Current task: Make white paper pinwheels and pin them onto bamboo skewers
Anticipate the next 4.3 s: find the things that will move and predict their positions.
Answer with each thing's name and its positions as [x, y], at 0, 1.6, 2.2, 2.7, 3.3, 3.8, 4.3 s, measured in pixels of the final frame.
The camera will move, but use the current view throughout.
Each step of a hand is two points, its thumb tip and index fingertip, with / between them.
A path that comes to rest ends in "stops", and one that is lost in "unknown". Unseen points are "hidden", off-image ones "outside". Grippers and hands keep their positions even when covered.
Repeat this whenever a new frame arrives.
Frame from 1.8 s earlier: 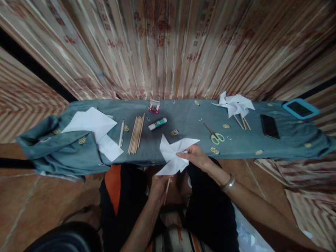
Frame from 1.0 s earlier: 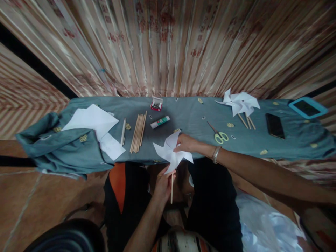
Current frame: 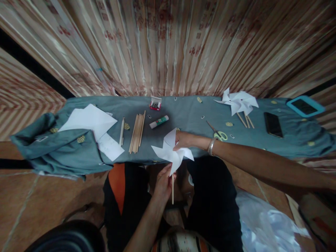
left hand: [175, 167]/[173, 164] [176, 165]/[173, 165] [176, 167]/[174, 164] [178, 166]/[178, 172] [178, 167]/[179, 178] [179, 166]/[181, 177] [179, 165]/[183, 173]

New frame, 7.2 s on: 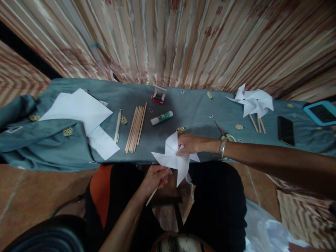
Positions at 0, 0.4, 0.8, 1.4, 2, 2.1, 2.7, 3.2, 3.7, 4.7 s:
white paper pinwheel on bamboo skewer: [175, 155] [176, 155] [181, 151] [185, 125] [179, 99] [179, 98] [178, 97] [180, 95] [184, 95] [186, 93]
left hand: [172, 168]/[172, 175] [176, 172]/[176, 176] [180, 169]/[179, 173] [187, 143]/[183, 149] [183, 116]/[181, 123] [182, 115]/[181, 123] [178, 119]/[178, 119] [177, 122]/[175, 120] stops
right hand: [179, 155]/[178, 154] [179, 155]/[178, 154] [178, 146]/[186, 148] [208, 111]/[198, 118] [189, 125]/[185, 129] [183, 133]/[180, 137] [171, 137]/[173, 142] [192, 122]/[188, 127] [213, 98]/[202, 98] [196, 111]/[184, 119]

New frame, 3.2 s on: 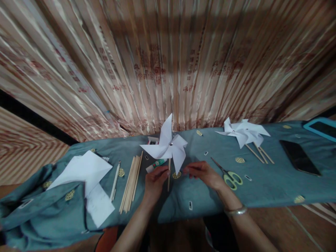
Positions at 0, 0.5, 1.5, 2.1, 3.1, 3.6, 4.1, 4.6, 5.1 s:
white paper pinwheel on bamboo skewer: [170, 145] [172, 145] [173, 144] [174, 145] [175, 144] [176, 145] [180, 148] [183, 150] [183, 150]
left hand: [170, 172]/[169, 169] [172, 172]/[171, 170] [171, 171]/[172, 168] [172, 172]/[172, 168] [172, 172]/[172, 168] [173, 172]/[172, 170] [177, 175]/[176, 172] stops
right hand: [184, 170]/[183, 174] [196, 146]/[190, 144] [181, 163]/[175, 170] [181, 163]/[177, 172] [196, 157]/[194, 166] [206, 149]/[204, 156] [203, 147]/[200, 142] [197, 153]/[193, 152] [195, 155]/[193, 157]

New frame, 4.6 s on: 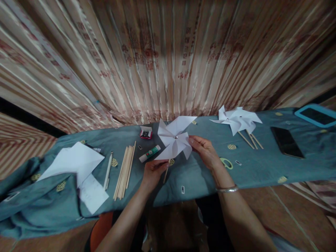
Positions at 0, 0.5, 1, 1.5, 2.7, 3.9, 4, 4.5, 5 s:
right hand: [188, 140]/[184, 140] [186, 143]/[184, 145] [177, 147]/[177, 152] [203, 137]/[199, 142] [181, 147]/[181, 152] [192, 140]/[187, 139] [191, 141]/[187, 141] [186, 145]/[184, 148] [177, 149]/[178, 156]

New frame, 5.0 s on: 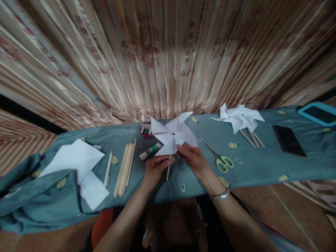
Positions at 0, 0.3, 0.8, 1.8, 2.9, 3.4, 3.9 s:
white paper pinwheel on bamboo skewer: [174, 134] [172, 133] [192, 125] [236, 112] [226, 119] stops
left hand: [172, 160]/[171, 157] [172, 160]/[172, 157] [175, 164]/[173, 158] [176, 165]/[175, 162] [182, 176]/[184, 177] unknown
right hand: [177, 147]/[178, 153] [168, 158]/[168, 156] [185, 144]/[185, 148] [227, 122]/[231, 118] [212, 140]/[212, 142] outside [80, 198]/[87, 197]

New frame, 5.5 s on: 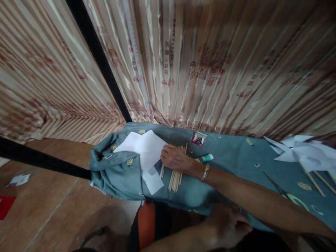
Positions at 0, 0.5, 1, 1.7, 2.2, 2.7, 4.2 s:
white square paper sheet: [152, 148] [227, 149] [232, 189] [229, 183] [222, 181] stops
left hand: [250, 230]/[255, 234] [237, 200]/[241, 204] [217, 189]/[219, 176] [221, 196]/[226, 180] [229, 220]/[231, 196] [228, 220]/[229, 195] [202, 218]/[211, 199]
right hand: [163, 156]/[164, 158] [255, 162]/[247, 159] [260, 204]/[248, 196] [245, 186]/[241, 187] [241, 184]/[238, 186] [242, 183]/[239, 186] [253, 191]/[251, 180]

